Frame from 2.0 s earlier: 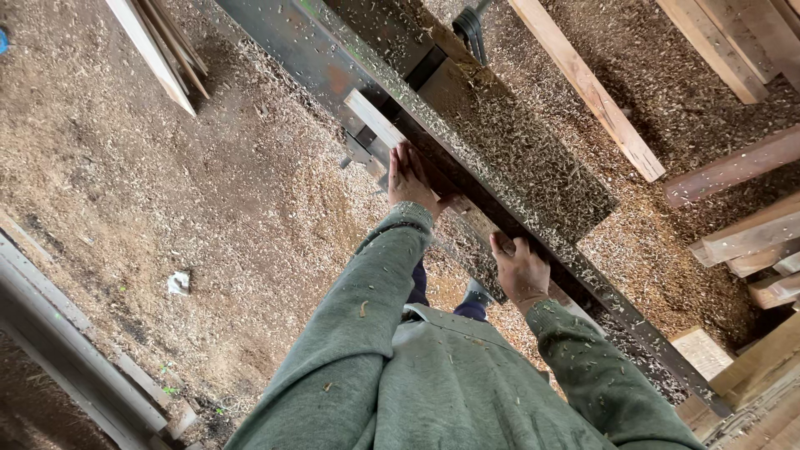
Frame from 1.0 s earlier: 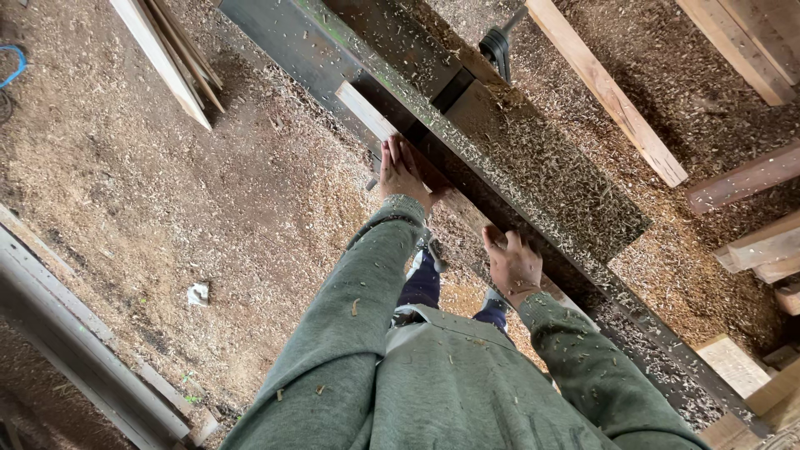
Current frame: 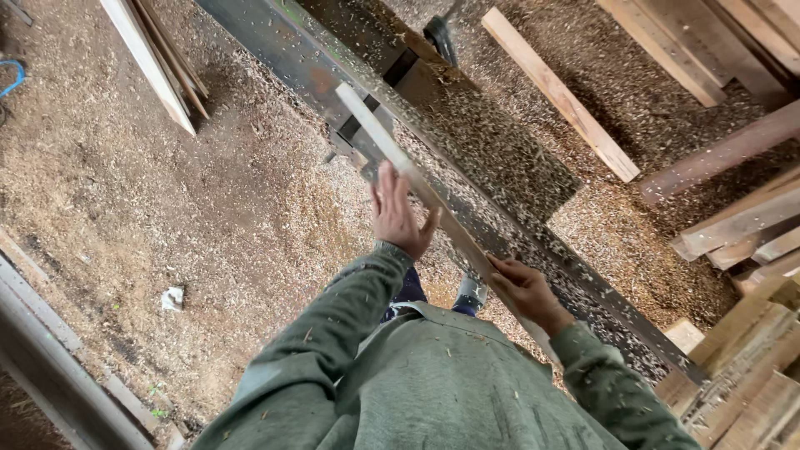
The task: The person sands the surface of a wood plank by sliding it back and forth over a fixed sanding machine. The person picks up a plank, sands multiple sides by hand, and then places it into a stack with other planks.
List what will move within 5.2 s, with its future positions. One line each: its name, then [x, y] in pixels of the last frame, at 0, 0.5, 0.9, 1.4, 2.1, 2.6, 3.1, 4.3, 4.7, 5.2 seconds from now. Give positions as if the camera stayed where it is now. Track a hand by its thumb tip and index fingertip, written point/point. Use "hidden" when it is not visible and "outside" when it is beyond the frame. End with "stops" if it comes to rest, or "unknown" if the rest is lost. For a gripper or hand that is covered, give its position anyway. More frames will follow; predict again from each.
pale smooth wood plank: [444, 219] [509, 297] [517, 300] [496, 266] [483, 221] [480, 217] [468, 199] [456, 168] stops
left hand: [436, 204]/[398, 167] [495, 273]/[483, 257] [523, 306]/[510, 277] [468, 263]/[435, 241] [477, 212]/[435, 171] [473, 202]/[431, 165] [459, 182]/[417, 145] [440, 142]/[399, 106] stops
right hand: [492, 278]/[486, 260] [572, 350]/[543, 342] [578, 361]/[546, 358] [543, 339]/[543, 318] [516, 266]/[508, 249] [514, 258]/[505, 242] [498, 240]/[489, 224] [480, 207]/[474, 193] stops

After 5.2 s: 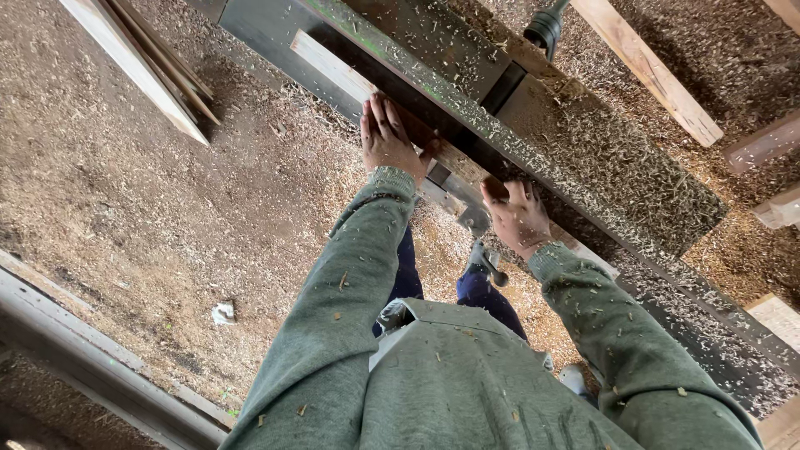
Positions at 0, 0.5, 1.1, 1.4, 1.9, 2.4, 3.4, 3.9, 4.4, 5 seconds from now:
pale smooth wood plank: [455, 161] [440, 154] [419, 140] [411, 129] [401, 118] [353, 84] [454, 89] [463, 133] [417, 163] [333, 179]
left hand: [436, 143]/[381, 97] [421, 134]/[366, 90] [395, 116]/[335, 70] [387, 107]/[329, 63] [378, 95]/[316, 50] [321, 59]/[247, 20] [391, 211]/[406, 188] [396, 243]/[432, 247] [341, 318]/[350, 317] [281, 326]/[247, 310]
right hand: [491, 206]/[480, 185] [475, 198]/[467, 179] [453, 177]/[444, 163] [446, 168]/[437, 151] [442, 161]/[432, 144] [397, 128]/[388, 109] [499, 84]/[470, 18] [540, 204]/[512, 140] [634, 0]/outside [313, 144]/[316, 143]

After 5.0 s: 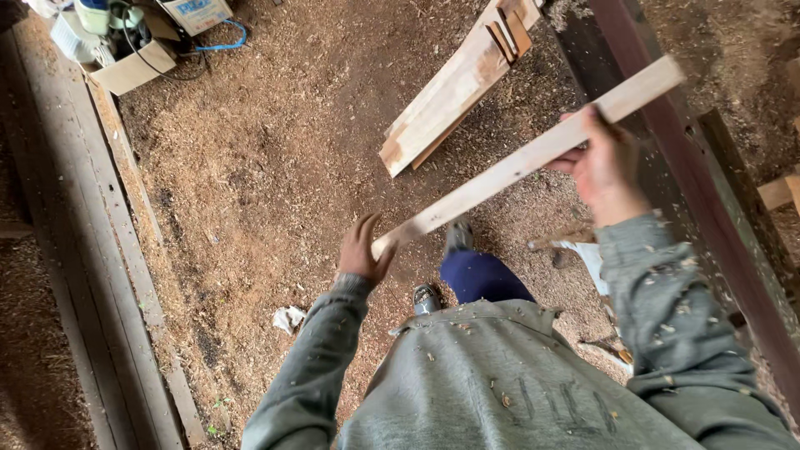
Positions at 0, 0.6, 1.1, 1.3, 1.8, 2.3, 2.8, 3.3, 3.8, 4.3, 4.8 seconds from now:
pale smooth wood plank: [525, 160] [434, 168] [455, 162] [483, 150] stops
left hand: [394, 243]/[376, 214] [456, 170]/[448, 137] [480, 157]/[469, 123] [492, 148]/[483, 116] [436, 189]/[447, 168] [443, 276]/[469, 261] outside outside outside outside outside
right hand: [594, 109]/[574, 117] [454, 153]/[451, 159] [488, 157]/[477, 167] [492, 149]/[491, 146] [484, 275]/[490, 265] outside/[414, 449] outside outside outside outside outside

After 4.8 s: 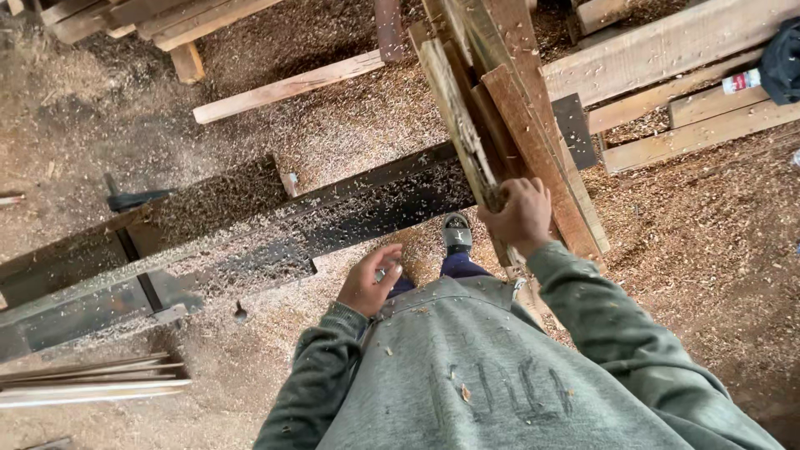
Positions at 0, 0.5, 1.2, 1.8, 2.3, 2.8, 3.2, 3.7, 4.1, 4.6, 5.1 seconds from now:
rough brown plank with cracked edge: [469, 144] [412, 169] [272, 264] [303, 281] [326, 312] [331, 258] [309, 255] [282, 239] [280, 238] [276, 249] [255, 252]
left hand: [399, 267]/[398, 246] [402, 248]/[386, 208] [334, 266]/[299, 262] [345, 297]/[344, 280] [369, 298]/[372, 297] [377, 295]/[362, 289] [341, 252]/[321, 261] [299, 229]/[291, 246] [303, 220]/[278, 236] [295, 232]/[275, 249] [273, 234]/[247, 254]
right hand: [483, 209]/[501, 201] [493, 243]/[481, 233] [397, 295]/[385, 261] [431, 276]/[410, 290] [415, 327]/[391, 297] [404, 249]/[383, 246] [378, 241]/[360, 240] [351, 217]/[334, 220] [341, 218]/[326, 219] [342, 230]/[327, 231] [318, 229]/[306, 230]

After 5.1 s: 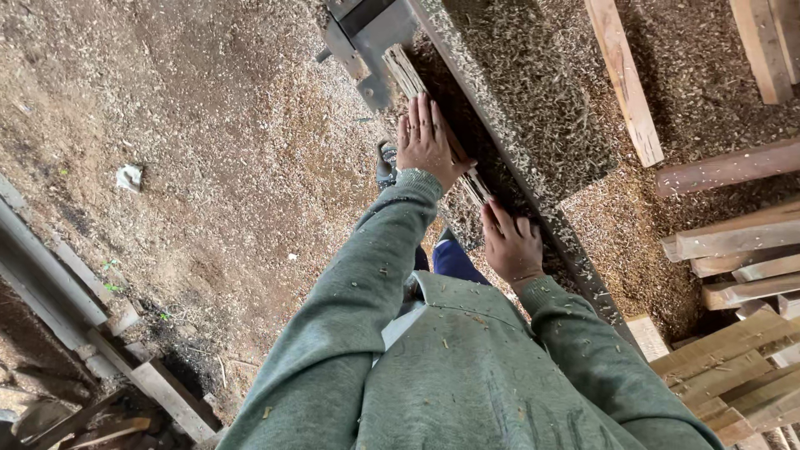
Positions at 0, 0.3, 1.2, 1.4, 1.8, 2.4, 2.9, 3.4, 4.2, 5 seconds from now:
rough brown plank with cracked edge: [446, 141] [448, 131] [444, 113] [443, 110] [440, 102] [437, 92] [434, 89] [433, 66] [424, 47] [423, 31]
left hand: [477, 161]/[430, 98] [479, 151]/[432, 87] [475, 139]/[427, 69] [474, 133]/[425, 64] [471, 122]/[422, 52] [465, 111]/[416, 38] [463, 104]/[410, 29] [460, 79]/outside [457, 63]/outside [452, 48]/outside
right hand: [491, 227]/[487, 208] [487, 219]/[489, 195] [484, 207]/[484, 181] [482, 203]/[482, 179] [479, 197]/[478, 171] [475, 189]/[473, 162] [474, 181]/[472, 155] [469, 166]/[468, 132] [470, 150]/[466, 122] [464, 136]/[461, 109]

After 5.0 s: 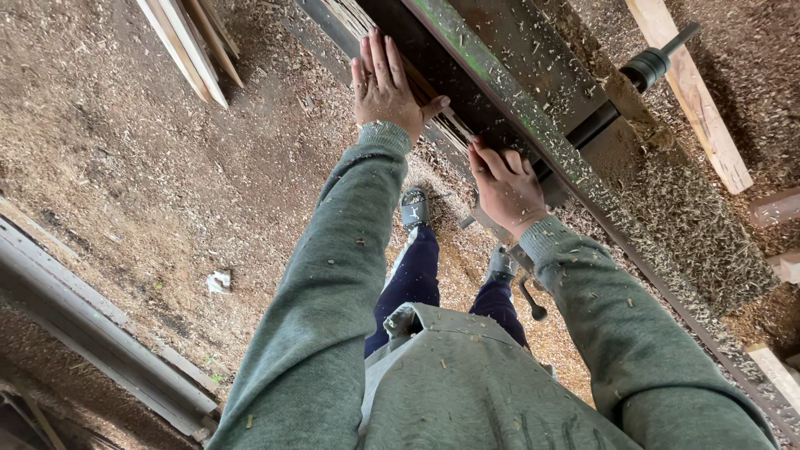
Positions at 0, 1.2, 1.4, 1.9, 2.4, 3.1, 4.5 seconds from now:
rough brown plank with cracked edge: [419, 87] [431, 113] [420, 151] [459, 253] [586, 347] [547, 312] [528, 255]
left hand: [450, 96]/[383, 35] [362, 116]/[327, 88] [388, 186]/[382, 156] [479, 305]/[475, 254] [536, 339]/[510, 294] [568, 334]/[527, 283] [569, 287]/[512, 228]
right hand: [480, 176]/[472, 150] [478, 177]/[470, 151] [496, 226]/[477, 197] [537, 346]/[515, 296] [603, 434]/[616, 397] [579, 368]/[581, 346] [567, 320]/[560, 295]

